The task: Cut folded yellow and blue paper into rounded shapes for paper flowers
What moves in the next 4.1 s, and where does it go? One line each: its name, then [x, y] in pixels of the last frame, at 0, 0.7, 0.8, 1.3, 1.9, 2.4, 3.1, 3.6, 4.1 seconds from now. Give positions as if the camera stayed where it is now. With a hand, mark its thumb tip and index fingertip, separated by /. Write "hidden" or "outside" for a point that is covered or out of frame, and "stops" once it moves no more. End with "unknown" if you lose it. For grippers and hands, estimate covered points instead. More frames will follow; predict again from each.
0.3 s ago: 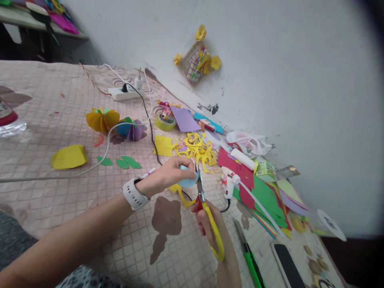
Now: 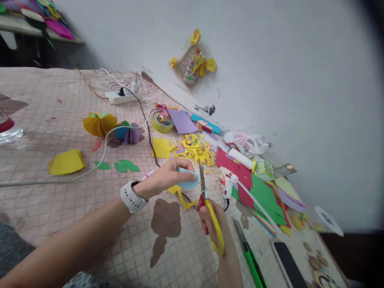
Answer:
light blue rounded paper template: [188, 179] [194, 194] [190, 199] [193, 191] [146, 152] stops
rounded yellow paper cutout: hidden hidden hidden [181, 195] [82, 208] [116, 201] [127, 212] [159, 226] [185, 236]
stack of yellow paper pieces: [67, 162] [67, 162] [67, 162] [67, 162] [67, 162] [67, 162] [59, 163] [149, 216] [179, 234]
left hand: [199, 179]/[194, 181] [203, 194]/[197, 196] [201, 202]/[195, 203] [190, 195]/[175, 195] [79, 205]/[66, 218] [66, 169]/[90, 153] [58, 166]/[62, 155] [151, 222]/[163, 216] [168, 251]/[189, 228]
right hand: [198, 200]/[198, 193] [211, 195]/[206, 198] [202, 198]/[200, 199] [201, 196]/[198, 203] [149, 149]/[150, 146] [122, 197]/[124, 201] [134, 209]/[134, 214] [166, 225]/[166, 230] [193, 244]/[188, 233]

